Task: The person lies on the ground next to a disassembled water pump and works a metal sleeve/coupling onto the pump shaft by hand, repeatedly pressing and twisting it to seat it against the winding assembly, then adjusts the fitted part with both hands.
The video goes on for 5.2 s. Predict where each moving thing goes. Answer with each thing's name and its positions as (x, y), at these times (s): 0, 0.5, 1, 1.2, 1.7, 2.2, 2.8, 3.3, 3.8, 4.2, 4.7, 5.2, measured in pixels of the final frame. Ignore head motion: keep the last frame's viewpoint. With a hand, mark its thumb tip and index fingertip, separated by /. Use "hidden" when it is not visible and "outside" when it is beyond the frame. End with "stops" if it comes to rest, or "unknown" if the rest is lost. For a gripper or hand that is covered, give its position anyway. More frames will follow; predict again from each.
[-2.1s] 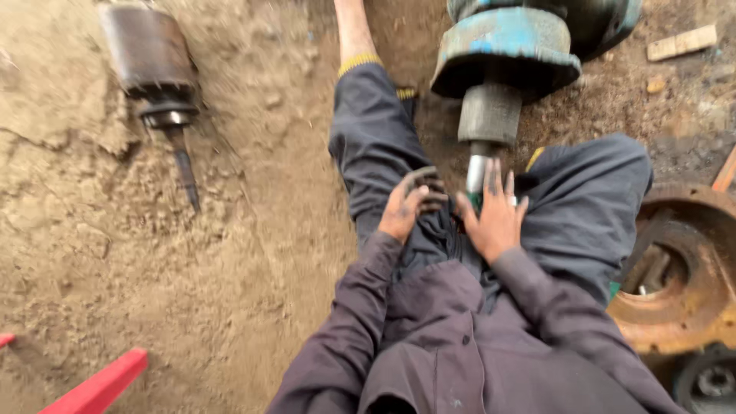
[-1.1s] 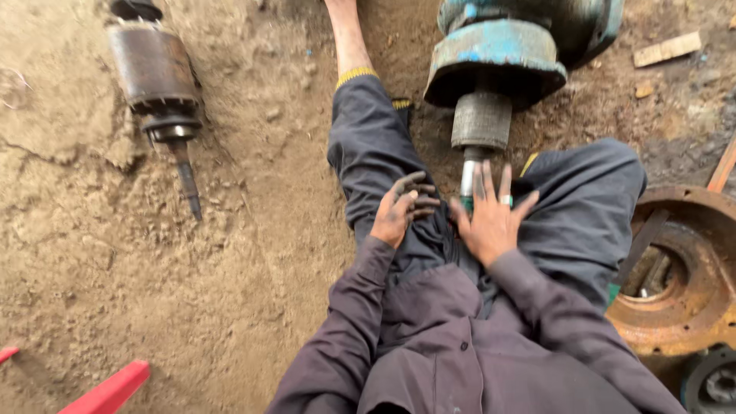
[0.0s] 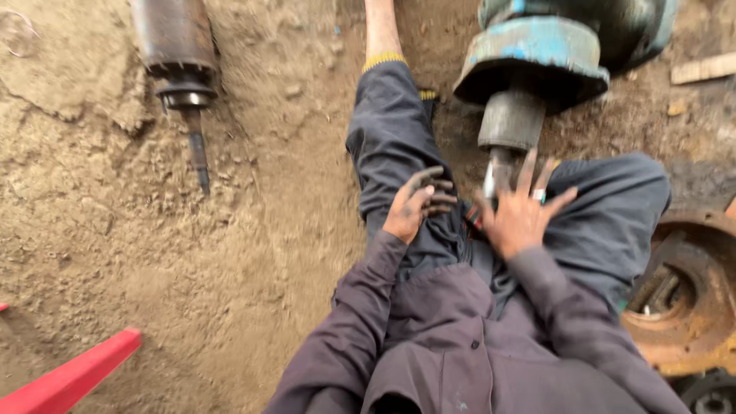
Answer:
right hand: (478, 197)/(491, 166) (470, 202)/(485, 169) (481, 206)/(493, 170) (482, 204)/(501, 167) (475, 204)/(499, 166) (511, 180)/(517, 177) (507, 177)/(526, 166) (526, 189)/(532, 175) (499, 194)/(520, 176) (478, 193)/(526, 164) (500, 196)/(504, 180) (496, 196)/(499, 183)

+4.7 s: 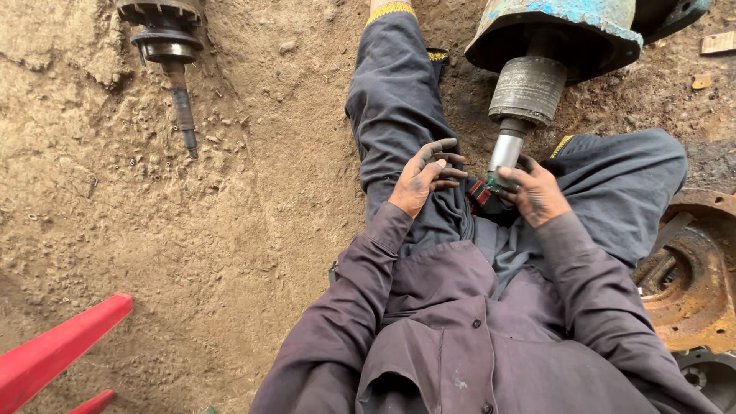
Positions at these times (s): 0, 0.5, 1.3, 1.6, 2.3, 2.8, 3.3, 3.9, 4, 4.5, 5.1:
shiny metal sleeve: (505, 152) (503, 153) (498, 152) (495, 149) (493, 153) (492, 148) (489, 149) (490, 146) (491, 146) (491, 147) (485, 147)
right hand: (503, 170)/(508, 154) (499, 171)/(503, 157) (505, 169)/(500, 154) (503, 165)/(505, 150) (498, 150)/(512, 146) (493, 151)/(515, 145) (497, 151)/(503, 153) (477, 148)/(512, 144) (478, 150)/(510, 148) (487, 151)/(509, 144) (492, 146)/(509, 143)

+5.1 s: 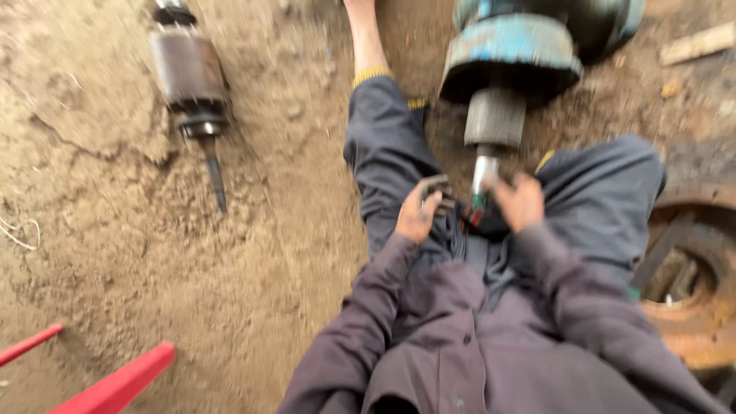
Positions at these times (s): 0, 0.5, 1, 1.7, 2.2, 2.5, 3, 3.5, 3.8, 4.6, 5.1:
shiny metal sleeve: (485, 175) (481, 176) (479, 175) (481, 179) (481, 178) (483, 176) (483, 178) (482, 181) (482, 181) (458, 179) (468, 187)
left hand: (436, 193)/(442, 179) (459, 189)/(457, 178) (464, 187)/(464, 181) (453, 177)/(460, 179) (479, 198)/(473, 178) (472, 184)/(484, 179) (464, 171)/(489, 178) (467, 165)/(474, 187) (464, 167)/(486, 194) (471, 192)/(452, 185) (484, 207)/(476, 203)
right hand: (488, 173)/(507, 169) (491, 176)/(499, 168) (467, 212)/(482, 178) (466, 211)/(490, 172) (474, 222)/(490, 177) (482, 230)/(483, 179) (482, 234)/(485, 182) (478, 233)/(493, 184) (498, 191)/(490, 184) (498, 179)/(506, 165) (484, 170)/(486, 150)

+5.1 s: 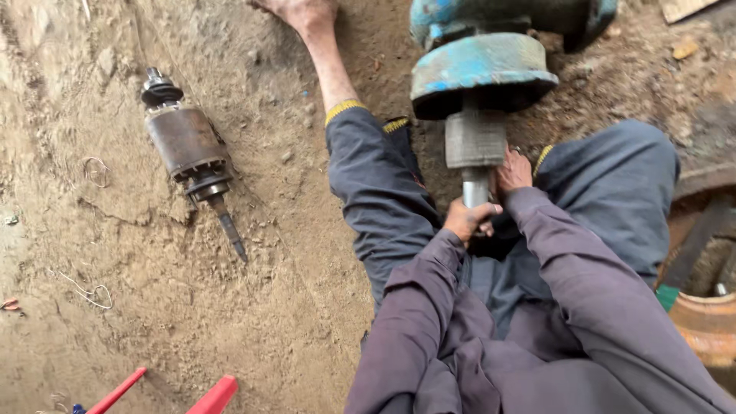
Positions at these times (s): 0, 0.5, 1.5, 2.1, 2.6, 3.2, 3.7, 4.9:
shiny metal sleeve: (475, 192) (476, 183) (488, 157) (494, 173) (500, 179) (501, 171) (494, 178) (493, 181)
left hand: (497, 207)/(488, 203) (487, 193)/(454, 178) (491, 230)/(481, 227) (487, 191)/(479, 183) (490, 198)/(478, 185) (498, 193)/(494, 173) (484, 167)/(481, 172) (489, 170)/(484, 178)
right hand: (492, 164)/(492, 143) (553, 143)/(555, 138) (544, 159)/(551, 153) (502, 196)/(506, 164) (494, 214)/(501, 168) (511, 188)/(516, 175) (496, 165)/(511, 153) (501, 173)/(507, 171)

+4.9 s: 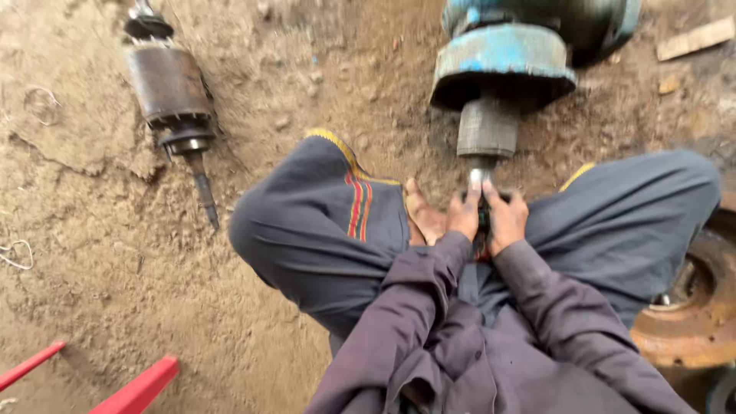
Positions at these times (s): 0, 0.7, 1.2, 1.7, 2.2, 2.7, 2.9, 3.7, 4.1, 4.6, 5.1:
shiny metal sleeve: (480, 183) (486, 183) (484, 183) (484, 183) (481, 175) (480, 174) (480, 177) (479, 174) (479, 173) (481, 177) (460, 172)
left hand: (478, 172)/(469, 181) (479, 166)/(471, 179) (479, 162)/(470, 182) (477, 162)/(472, 179) (479, 159)/(466, 178) (478, 157)/(467, 176) (479, 162)/(471, 178) (474, 159)/(467, 161) (476, 167)/(464, 175) (478, 161)/(458, 163) (462, 163)/(452, 178)
right hand: (489, 176)/(494, 176) (494, 172)/(496, 174) (493, 175)/(497, 172) (490, 172)/(497, 170) (488, 169)/(496, 162) (488, 166)/(497, 160) (487, 167)/(497, 160) (484, 161)/(488, 161) (482, 165)/(482, 166) (487, 161)/(487, 160) (448, 189)/(465, 169)

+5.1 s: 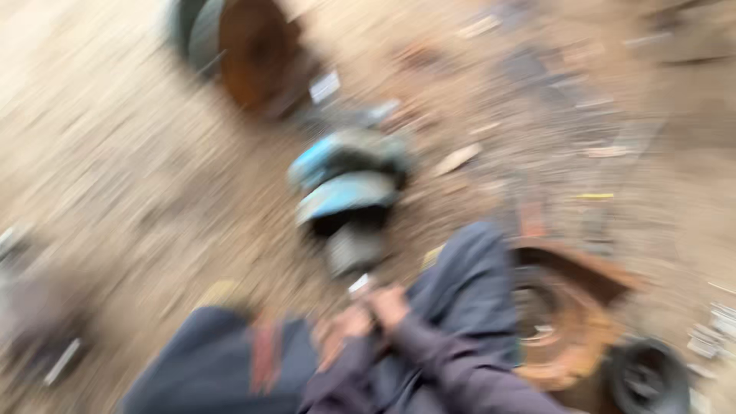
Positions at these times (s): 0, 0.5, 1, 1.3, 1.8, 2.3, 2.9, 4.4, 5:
shiny metal sleeve: (361, 287) (349, 287) (352, 289) (356, 292) (373, 286) stops
left hand: (360, 279)/(358, 295) (342, 275)/(343, 290) (348, 275)/(340, 294) (367, 279)/(358, 302) (372, 276)/(348, 294) (371, 277)/(347, 295) (367, 276)/(350, 294) (369, 269)/(339, 291) (367, 269)/(340, 289)
right hand: (355, 306)/(363, 283) (348, 266)/(357, 264) (352, 269)/(354, 270) (362, 278)/(362, 282) (381, 278)/(381, 276) (378, 280)/(379, 275) (373, 278)/(381, 273) (377, 275)/(389, 267) (372, 274)/(387, 263)

